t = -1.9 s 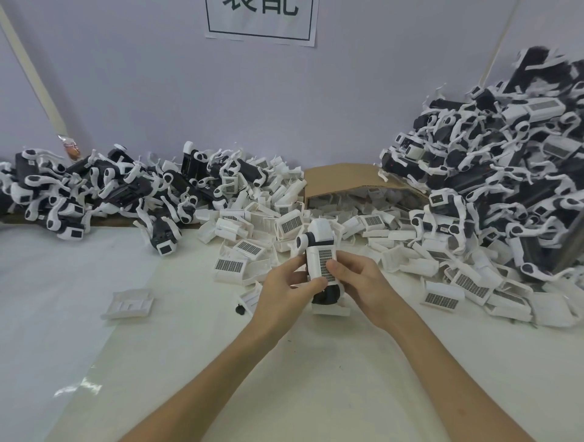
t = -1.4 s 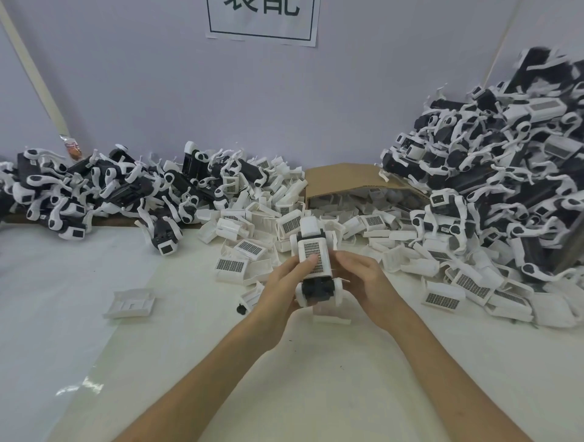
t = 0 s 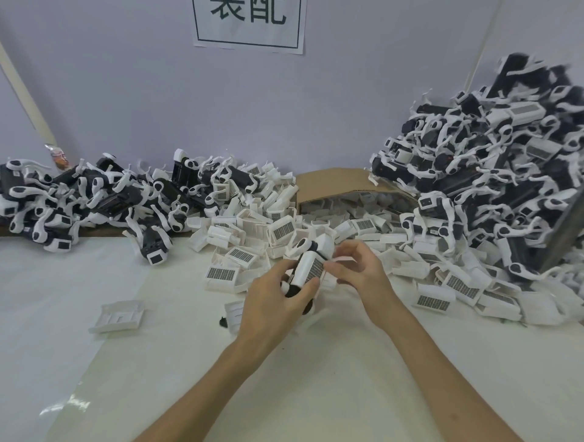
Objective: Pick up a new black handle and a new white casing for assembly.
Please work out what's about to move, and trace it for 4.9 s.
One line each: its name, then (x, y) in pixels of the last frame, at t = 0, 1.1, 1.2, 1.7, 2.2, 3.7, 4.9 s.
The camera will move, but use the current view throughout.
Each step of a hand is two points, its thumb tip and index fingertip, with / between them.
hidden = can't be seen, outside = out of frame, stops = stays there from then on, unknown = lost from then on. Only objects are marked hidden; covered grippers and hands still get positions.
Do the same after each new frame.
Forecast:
black handle with white arms: (151, 242) (151, 242) (151, 242) (151, 242) (151, 242) (307, 255) (314, 255)
white casing with barcode: hidden (362, 281) (362, 281) (333, 284) (362, 280) (361, 269) (337, 271)
left hand: (318, 277)/(308, 262) (266, 255)/(284, 260) (268, 255)/(284, 260) (258, 258)/(268, 251) (229, 250)/(206, 234) (289, 258)/(301, 254) (330, 287)/(316, 265)
right hand: (320, 264)/(332, 253) (409, 151)/(414, 136) (374, 219)/(375, 203) (335, 285)/(331, 273) (361, 248)/(347, 271) (355, 259)/(356, 247) (335, 247)/(315, 244)

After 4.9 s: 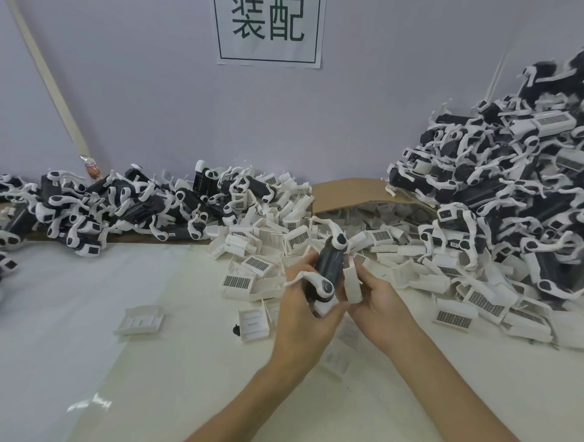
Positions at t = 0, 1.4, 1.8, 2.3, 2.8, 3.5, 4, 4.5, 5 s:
black handle with white arms: (328, 266) (318, 266) (329, 273) (328, 276) (341, 255) (312, 262) (308, 262) (324, 286) (454, 75)
white casing with barcode: (351, 283) (328, 270) (333, 274) (329, 275) (346, 250) (315, 254) (308, 253) hidden hidden
left hand: (344, 299)/(330, 277) (333, 285)/(312, 254) (327, 281)/(331, 259) (317, 268)/(332, 266) (309, 253)/(332, 260) (313, 278)/(306, 250) (309, 276)/(302, 251) (289, 272)/(303, 266) (262, 262)/(273, 266)
right hand: (350, 259)/(330, 254) (325, 273)/(306, 279) (336, 268)/(315, 267) (336, 265)/(320, 263) (367, 249)/(344, 246) (343, 279)/(328, 265) (372, 278)/(359, 275) (351, 262)/(325, 268) (468, 98)/(459, 107)

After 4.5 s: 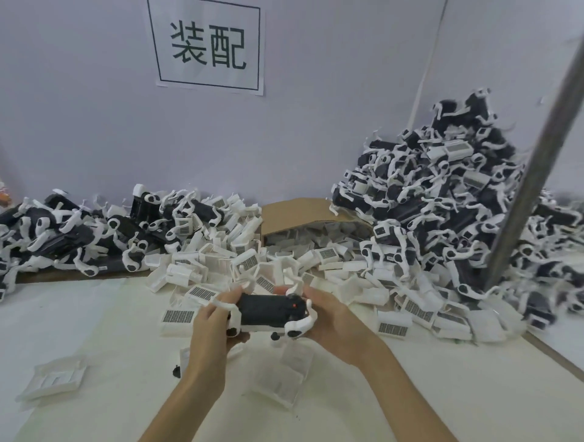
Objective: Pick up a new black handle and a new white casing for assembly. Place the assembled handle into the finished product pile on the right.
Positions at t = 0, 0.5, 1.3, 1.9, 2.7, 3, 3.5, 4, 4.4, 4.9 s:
black handle with white arms: (269, 312) (374, 112) hidden hidden hidden hidden hidden hidden hidden hidden
black handle with white arms: (111, 265) (111, 265) (111, 265) (111, 265) (115, 253) (132, 233) (214, 236) (249, 283) (268, 298) (288, 316)
white casing with barcode: (294, 325) (294, 325) (306, 311) (299, 323) (302, 315) (302, 325) (307, 318) (307, 298) (309, 297) (300, 305)
left hand: (236, 299)/(248, 293) (207, 291)/(219, 294) (225, 294)/(234, 295) (164, 279)/(144, 262) (112, 227)/(112, 233) (111, 194)/(116, 200) (202, 254)/(208, 241) (215, 286)/(234, 282) (231, 286)/(245, 289) (257, 288)/(264, 307)
right hand: (295, 285)/(272, 292) (387, 130)/(383, 137) (309, 313)/(299, 303) (287, 326)/(282, 305) (306, 307)/(308, 308) (302, 305)/(298, 307) (312, 301)/(304, 298) (313, 288)/(309, 272) (312, 280)/(312, 267) (299, 294)/(298, 283)

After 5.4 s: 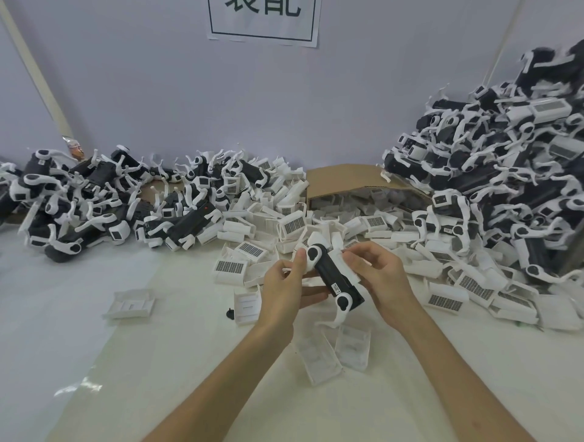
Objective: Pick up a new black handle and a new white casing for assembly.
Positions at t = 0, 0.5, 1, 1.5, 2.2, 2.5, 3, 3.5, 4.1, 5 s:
black handle with white arms: (334, 276) (330, 271) (324, 266) (323, 255) (312, 265) (311, 261) (312, 258) (321, 256) (327, 252) (326, 260)
white casing with barcode: (344, 266) (335, 264) (329, 261) (328, 258) (320, 272) (315, 266) (317, 264) (325, 259) (331, 248) (341, 257)
left hand: (304, 247)/(309, 264) (300, 251)/(307, 268) (296, 255)/(304, 255) (330, 253)/(326, 240) (319, 269)/(309, 252) (314, 253)/(305, 248) (313, 246)/(299, 243) (315, 244)/(306, 242) (319, 252)/(307, 242) (321, 258)/(310, 254)
right hand: (342, 256)/(344, 256) (342, 253)/(334, 252) (338, 256)/(328, 249) (332, 257)/(324, 252) (320, 277)/(312, 258) (320, 265)/(314, 266) (319, 260)/(318, 266) (330, 253)/(314, 260) (337, 245)/(317, 249) (339, 251)/(342, 247)

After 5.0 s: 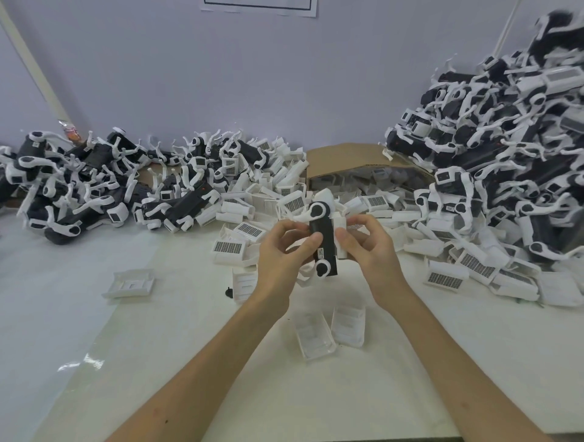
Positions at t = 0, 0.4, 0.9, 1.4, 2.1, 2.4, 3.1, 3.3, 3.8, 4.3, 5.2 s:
black handle with white arms: (323, 237) (325, 241) (323, 242) (323, 242) (323, 244) (322, 244) (330, 236) (328, 236) (322, 243) (314, 238) (330, 264)
white casing with barcode: (339, 235) (336, 240) (336, 240) (337, 238) (335, 242) (333, 245) (334, 242) (329, 244) (324, 250) (316, 242) (331, 266)
left hand: (318, 237)/(308, 233) (322, 239)/(309, 237) (319, 240)/(309, 240) (320, 240)/(309, 244) (321, 247)/(310, 252) (318, 250)/(308, 255) (313, 233)/(328, 221) (338, 240)/(337, 225) (322, 237)/(330, 232) (309, 225)/(322, 228) (339, 235)/(336, 265)
right hand: (337, 229)/(340, 225) (332, 235)/(340, 238) (333, 235)/(339, 237) (333, 233)/(339, 235) (330, 240)/(340, 240) (325, 242)/(338, 246) (336, 232)/(321, 226) (324, 231)/(319, 229) (318, 237)/(313, 232) (309, 252)/(312, 232) (346, 233)/(340, 247)

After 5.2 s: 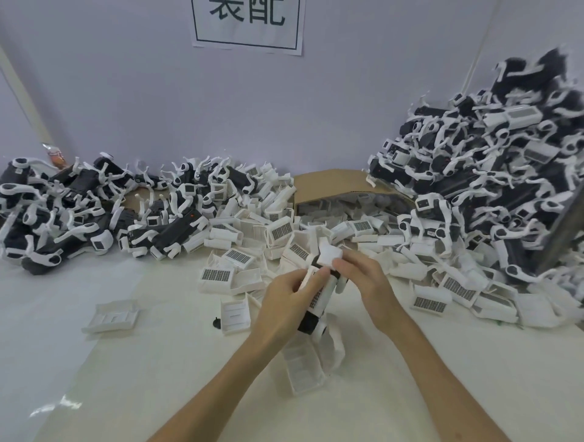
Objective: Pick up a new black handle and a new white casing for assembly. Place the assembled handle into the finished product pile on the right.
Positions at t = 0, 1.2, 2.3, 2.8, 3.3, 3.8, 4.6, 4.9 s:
black handle with white arms: (318, 292) (532, 27) hidden hidden hidden hidden hidden hidden
white casing with barcode: (320, 293) (536, 14) hidden hidden hidden hidden hidden hidden
black handle with white arms: (176, 232) (176, 232) (176, 232) (176, 232) (176, 232) (173, 228) (274, 240) (278, 265)
white casing with barcode: hidden hidden (305, 291) (292, 306) (315, 277) (328, 283) (325, 259) (322, 300)
left hand: (327, 263)/(325, 292) (249, 245)/(273, 256) (258, 250)/(278, 261) (261, 254)/(279, 264) (245, 236)/(231, 226) (181, 240)/(162, 225) (267, 233)/(281, 238) (274, 252)/(289, 259)
right hand: (334, 260)/(328, 274) (468, 82)/(484, 68) (315, 289)/(313, 283) (307, 300)/(292, 301) (332, 271)/(323, 260) (332, 270)/(323, 258) (329, 261)/(325, 247) (329, 265)/(326, 259)

